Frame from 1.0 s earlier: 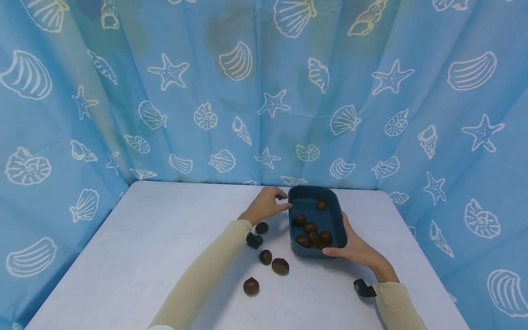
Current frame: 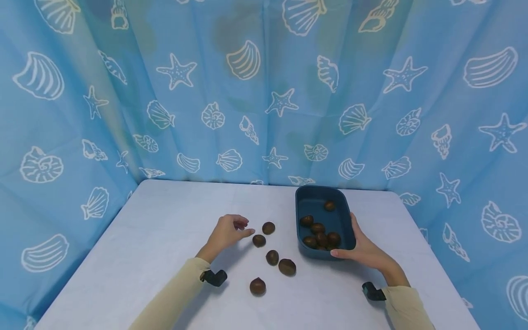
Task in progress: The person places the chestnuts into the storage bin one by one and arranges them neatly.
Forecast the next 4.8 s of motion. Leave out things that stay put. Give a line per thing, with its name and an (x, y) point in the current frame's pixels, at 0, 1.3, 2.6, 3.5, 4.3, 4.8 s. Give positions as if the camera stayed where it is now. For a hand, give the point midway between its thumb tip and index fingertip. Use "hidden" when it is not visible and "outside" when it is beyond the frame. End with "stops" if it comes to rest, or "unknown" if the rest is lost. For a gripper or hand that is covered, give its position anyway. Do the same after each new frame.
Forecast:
brown chestnut: (259, 240) (259, 240) (288, 216) (309, 218) (310, 225) (311, 225)
left hand: (256, 225) (265, 239) (293, 215) (316, 219) (317, 227) (318, 227)

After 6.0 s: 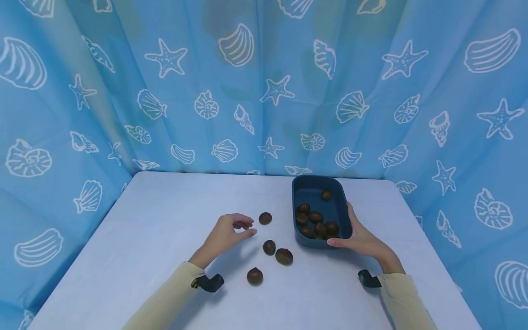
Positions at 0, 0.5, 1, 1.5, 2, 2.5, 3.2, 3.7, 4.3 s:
brown chestnut: (255, 276) (255, 276) (255, 277) (254, 268) (254, 235) (270, 206) (292, 188) (303, 191) (312, 197)
left hand: (260, 225) (255, 259) (262, 274) (261, 264) (261, 233) (275, 205) (297, 188) (309, 190) (318, 197)

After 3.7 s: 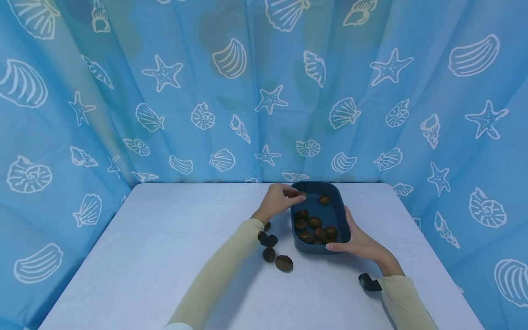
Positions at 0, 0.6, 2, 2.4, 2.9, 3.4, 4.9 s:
brown chestnut: (300, 196) (309, 202) (314, 210) stops
left hand: (305, 195) (315, 201) (319, 210) (318, 207) (303, 198) (273, 202) (268, 223)

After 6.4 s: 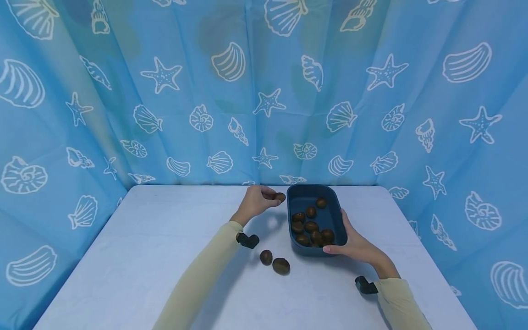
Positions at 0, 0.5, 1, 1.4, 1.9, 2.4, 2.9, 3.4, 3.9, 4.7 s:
brown chestnut: (280, 197) (291, 196) (299, 198) (300, 202) stops
large brown chestnut: (280, 266) (280, 266) (280, 266) (280, 266) (280, 266) (280, 266) (280, 266) (280, 266) (281, 265) (282, 251)
left hand: (282, 197) (294, 195) (302, 198) (304, 202) (302, 205) (296, 199) (271, 213) (275, 243) (285, 259) (287, 249)

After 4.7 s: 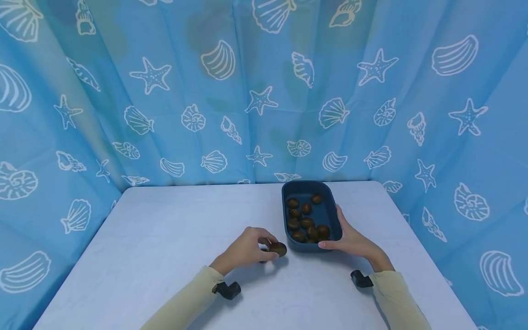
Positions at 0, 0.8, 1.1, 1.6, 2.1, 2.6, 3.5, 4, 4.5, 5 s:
large brown chestnut: (278, 248) (296, 225) (305, 218) (311, 214) (315, 214) (314, 218) (318, 220) stops
left hand: (282, 246) (299, 221) (307, 215) (314, 211) (317, 211) (317, 216) (316, 215) (312, 208) (282, 209) (267, 231)

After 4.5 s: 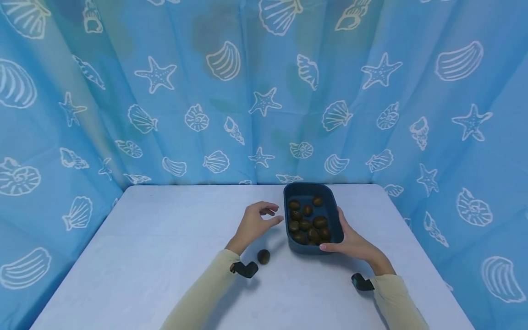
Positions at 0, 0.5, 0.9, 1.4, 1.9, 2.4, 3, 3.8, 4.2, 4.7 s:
brown chestnut: (263, 257) (263, 257) (263, 257) (263, 255) (263, 254) (263, 249) (270, 231) (293, 207) (302, 205) (309, 207)
left hand: (284, 211) (269, 232) (270, 240) (269, 249) (269, 253) (269, 247) (274, 230) (296, 206) (304, 204) (311, 207)

